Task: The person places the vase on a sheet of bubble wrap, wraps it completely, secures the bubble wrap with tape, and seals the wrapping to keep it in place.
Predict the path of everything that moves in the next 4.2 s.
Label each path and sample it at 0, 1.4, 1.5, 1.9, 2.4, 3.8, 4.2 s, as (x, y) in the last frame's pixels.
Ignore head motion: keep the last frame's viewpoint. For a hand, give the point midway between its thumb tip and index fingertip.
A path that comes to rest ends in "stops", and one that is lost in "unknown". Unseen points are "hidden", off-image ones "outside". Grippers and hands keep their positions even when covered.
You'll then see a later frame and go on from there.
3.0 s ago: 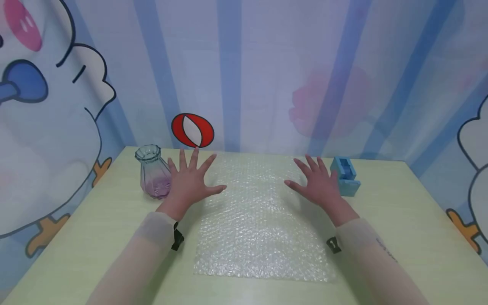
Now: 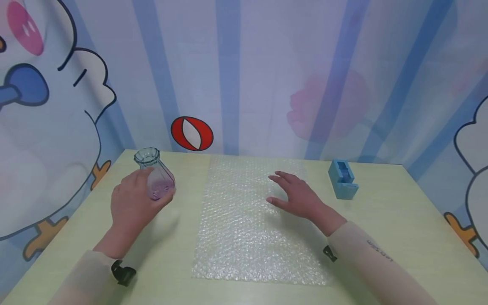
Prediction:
left hand: (168, 179) (152, 166) (153, 166) (155, 169) (160, 171) stops

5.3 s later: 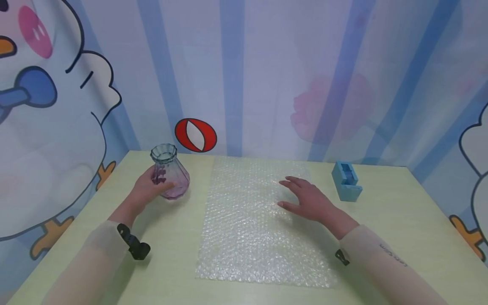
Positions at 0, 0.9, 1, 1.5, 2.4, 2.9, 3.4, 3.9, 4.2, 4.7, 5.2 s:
blue and purple glass vase: (170, 173) (197, 174) (202, 175) (218, 181) (236, 190) (244, 195) (250, 197) (254, 197) (256, 198) (257, 198) (259, 205)
left hand: (175, 170) (200, 172) (204, 173) (218, 178) (232, 188) (240, 193) (245, 195) (248, 194) (251, 196) (253, 195) (253, 201)

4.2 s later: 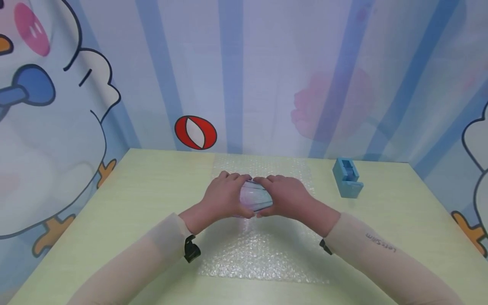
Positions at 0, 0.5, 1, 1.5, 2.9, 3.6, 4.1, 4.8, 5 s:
blue and purple glass vase: (256, 196) (258, 196) (259, 203) (262, 217) (267, 237) (265, 234) stops
left hand: (251, 193) (254, 192) (253, 199) (255, 213) (258, 231) (259, 237) (256, 246) (258, 248) (259, 249)
right hand: (256, 195) (260, 193) (262, 199) (264, 213) (267, 232) (267, 228) stops

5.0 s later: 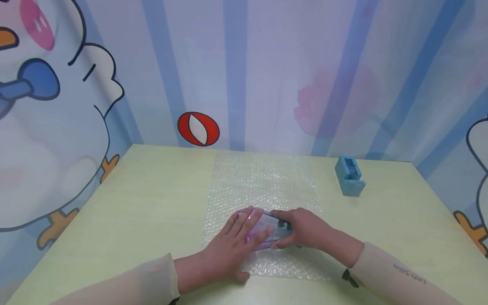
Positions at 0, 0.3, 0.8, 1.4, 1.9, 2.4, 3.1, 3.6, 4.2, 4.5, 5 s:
blue and purple glass vase: (268, 230) (268, 229) (268, 229) (268, 228) (267, 227) (265, 222) (266, 221) (265, 219) (265, 216) stops
clear bubble wrap sheet: (264, 208) (265, 208) (265, 207) (266, 206) (266, 204) (266, 202) (265, 200) stops
left hand: (260, 246) (260, 247) (263, 235) (258, 225) (260, 221) (259, 218) (259, 214) (259, 212) (258, 208) (258, 208) (258, 214)
right hand: (268, 224) (269, 223) (268, 224) (269, 224) (272, 217) (270, 226) (268, 215) (269, 213) (268, 211) stops

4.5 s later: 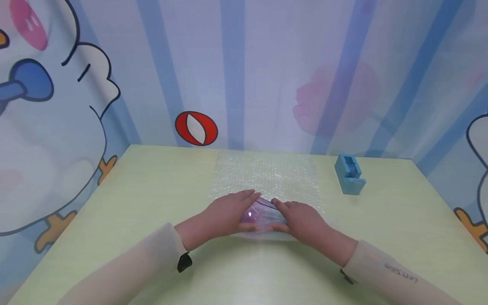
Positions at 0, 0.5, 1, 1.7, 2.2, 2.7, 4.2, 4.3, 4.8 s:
left hand: (258, 208) (257, 214) (257, 212) (256, 211) (261, 214) (260, 215) (262, 204) (262, 203) (264, 198)

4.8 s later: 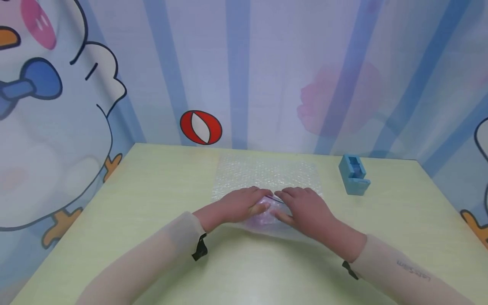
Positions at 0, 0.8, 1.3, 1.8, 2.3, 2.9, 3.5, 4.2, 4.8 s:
blue and purple glass vase: (268, 213) (266, 208) (265, 206) (266, 204) (268, 203) (269, 202) (269, 207) stops
left hand: (268, 197) (266, 189) (266, 185) (261, 197) stops

